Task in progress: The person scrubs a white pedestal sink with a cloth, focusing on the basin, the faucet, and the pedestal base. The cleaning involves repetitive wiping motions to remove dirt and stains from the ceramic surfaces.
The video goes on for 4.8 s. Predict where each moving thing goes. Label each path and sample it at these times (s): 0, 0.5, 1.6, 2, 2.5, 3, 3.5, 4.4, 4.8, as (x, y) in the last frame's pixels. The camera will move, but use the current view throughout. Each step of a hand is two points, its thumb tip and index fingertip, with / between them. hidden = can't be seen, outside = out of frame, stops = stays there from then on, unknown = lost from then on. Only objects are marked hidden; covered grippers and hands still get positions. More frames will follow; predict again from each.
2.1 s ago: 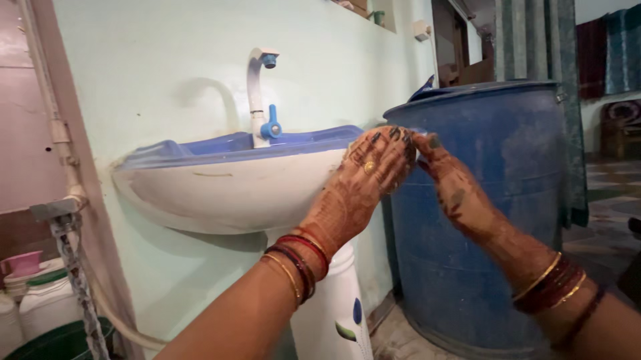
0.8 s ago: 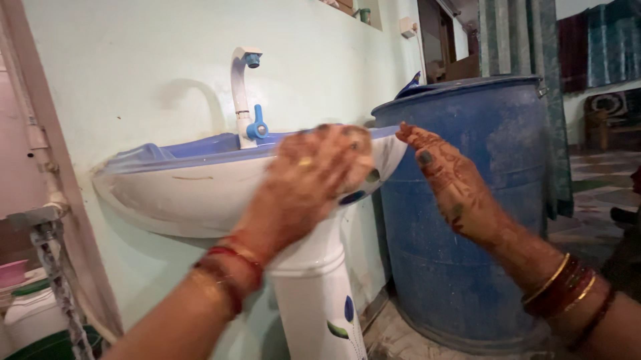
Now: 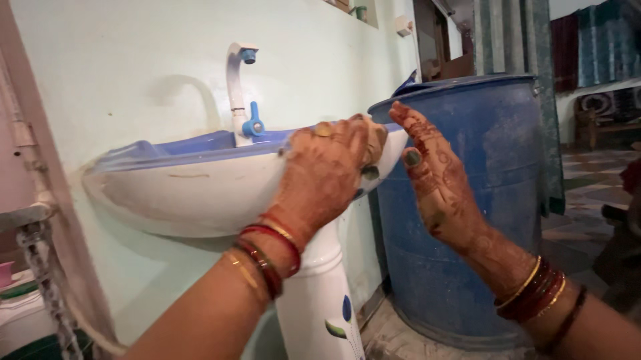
beige cleaning cloth: (371, 138) hidden (349, 212) (274, 234) (371, 199) (337, 216) (253, 239) (303, 161) (340, 140)
left hand: (352, 160)/(353, 121) (364, 152)/(377, 76) (273, 147)/(253, 157) (269, 146)/(259, 156) (266, 145)/(256, 156) (267, 144)/(253, 158) (258, 142)/(258, 155) (252, 141)/(248, 158) (252, 144)/(247, 162)
right hand: (410, 151)/(395, 113) (361, 161)/(377, 98) (386, 175)/(364, 169) (351, 194)/(328, 192) (411, 181)/(382, 172) (357, 202)/(346, 201) (262, 232)/(227, 233) (298, 189)/(307, 148) (349, 130)/(335, 135)

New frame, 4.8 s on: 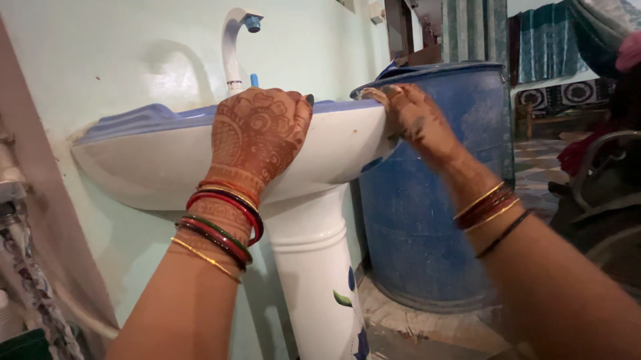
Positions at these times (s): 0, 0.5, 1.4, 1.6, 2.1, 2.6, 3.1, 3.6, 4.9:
beige cleaning cloth: (378, 100) (352, 105) (397, 112) (413, 100) (378, 163) (418, 114) (410, 110) (397, 135) (291, 224)
left hand: (304, 97)/(290, 119) (304, 104)/(291, 118) (383, 104)/(365, 108) (391, 99)/(368, 113) (393, 100)/(370, 113) (400, 97)/(372, 111) (402, 113)/(391, 100) (411, 111)/(397, 104) (256, 263)/(261, 256)
right hand: (392, 89)/(369, 97) (350, 116)/(345, 95) (381, 149)/(390, 118) (425, 101)/(415, 85) (392, 150)/(369, 147) (423, 113)/(419, 98) (409, 135)/(414, 106) (399, 132)/(378, 128) (298, 256)/(281, 248)

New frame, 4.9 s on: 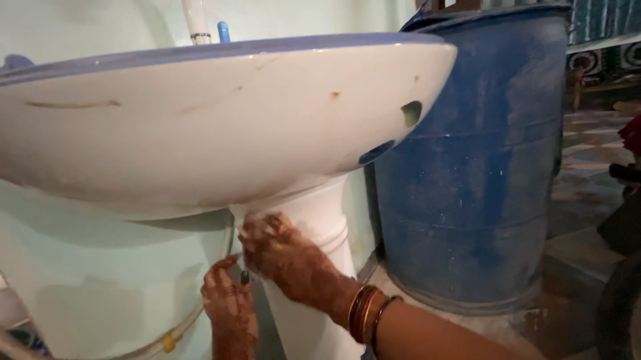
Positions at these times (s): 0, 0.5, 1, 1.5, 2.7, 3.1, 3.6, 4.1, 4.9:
beige cleaning cloth: (258, 226) (293, 282) (270, 248) (279, 227) (265, 219) (275, 306) (283, 221) (302, 341) (299, 331)
left hand: (219, 273)/(229, 261) (246, 299)/(242, 285) (239, 306)/(228, 280) (227, 302)/(227, 284) (232, 296)/(238, 281) (233, 286)/(243, 284) (234, 292)/(249, 287) (232, 291)/(251, 282) (234, 290)/(259, 279)
right hand: (267, 270)/(243, 259) (310, 301)/(280, 303) (274, 282)/(250, 274) (280, 266)/(254, 259) (263, 256)/(238, 252) (285, 331)/(264, 320) (276, 261)/(252, 251) outside/(289, 355) outside/(289, 357)

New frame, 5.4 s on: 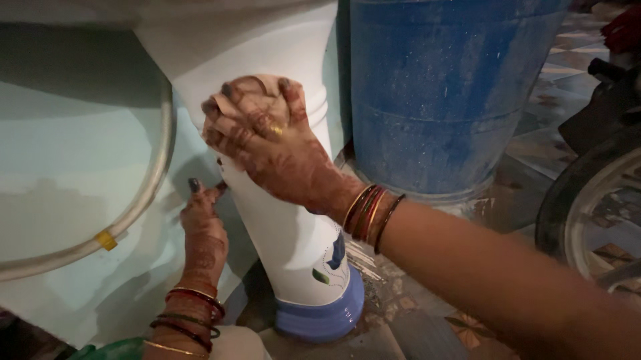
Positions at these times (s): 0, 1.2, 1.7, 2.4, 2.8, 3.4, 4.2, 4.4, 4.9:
beige cleaning cloth: (252, 100) (269, 216) (273, 265) (288, 209) (312, 262) (271, 123) (337, 175) (356, 179) (371, 143)
left hand: (194, 178)/(220, 188) (254, 202)/(253, 216) (264, 206)/(262, 215) (256, 214)/(256, 218) (247, 216)/(249, 216) (239, 188)/(220, 154) (253, 206)/(231, 156) (339, 223)/(345, 163) (342, 163)/(378, 142)
right hand: (240, 154)/(207, 136) (278, 245)/(255, 229) (295, 279)/(279, 264) (296, 243)/(267, 240) (321, 273)/(296, 272) (254, 162)/(219, 152) (340, 161)/(332, 169) (373, 146)/(351, 153) (407, 136)/(346, 149)

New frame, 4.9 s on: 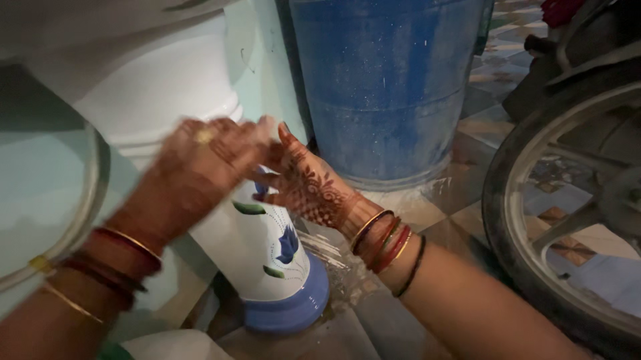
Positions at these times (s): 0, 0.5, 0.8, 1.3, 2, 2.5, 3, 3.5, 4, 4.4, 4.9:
beige cleaning cloth: (258, 135) (175, 111) (201, 85) (249, 153) (283, 186) (298, 238) (302, 236) (297, 230) (291, 225) (291, 226) (298, 233)
left hand: (235, 156)/(262, 133) (211, 163)/(235, 119) (247, 127)/(243, 87) (271, 194)/(266, 174) (294, 214)/(292, 189) (318, 264)/(310, 237) (309, 264)/(301, 255) (300, 240)/(291, 235) (306, 245)/(297, 243) (306, 242)/(297, 241) (293, 236)/(284, 236)
right hand: (288, 125)/(249, 143) (239, 226)/(257, 167) (264, 230)/(271, 184) (301, 238)/(297, 216) (318, 270)/(303, 256) (312, 287)/(308, 260) (311, 296)/(309, 276) (309, 292)/(309, 275) (310, 293)/(309, 281) (311, 291)/(310, 271) (314, 283)/(310, 261)

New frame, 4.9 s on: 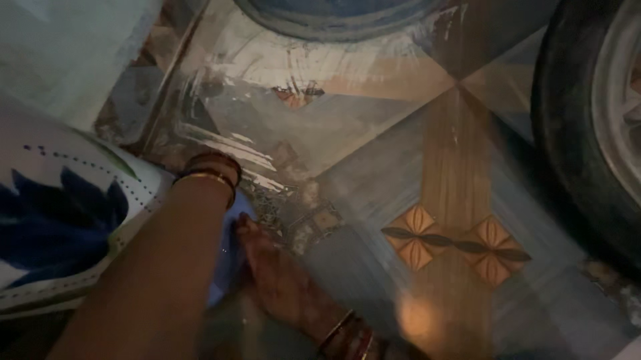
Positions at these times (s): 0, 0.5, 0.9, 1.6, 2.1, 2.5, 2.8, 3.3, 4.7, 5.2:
beige cleaning cloth: (213, 185) (227, 202) (217, 179) (249, 216) (247, 212) (250, 228) (235, 196) (241, 255) (264, 203) (214, 251)
left hand: (221, 170)/(209, 172) (242, 235)/(231, 209) (238, 202)/(230, 194) (244, 248)/(250, 224) (246, 247)/(253, 219) (239, 269)/(254, 231) (241, 234)/(238, 203) (236, 266)/(237, 241) (171, 282)/(163, 285) (170, 285)/(161, 293)
right hand: (258, 269)/(243, 233) (269, 257)/(263, 229) (282, 248)/(268, 233) (283, 252)/(265, 238) (283, 257)/(272, 232) (289, 246)/(271, 229) (285, 255)/(270, 238) (263, 264)/(252, 231) (266, 206)/(264, 175) (232, 260)/(246, 207)

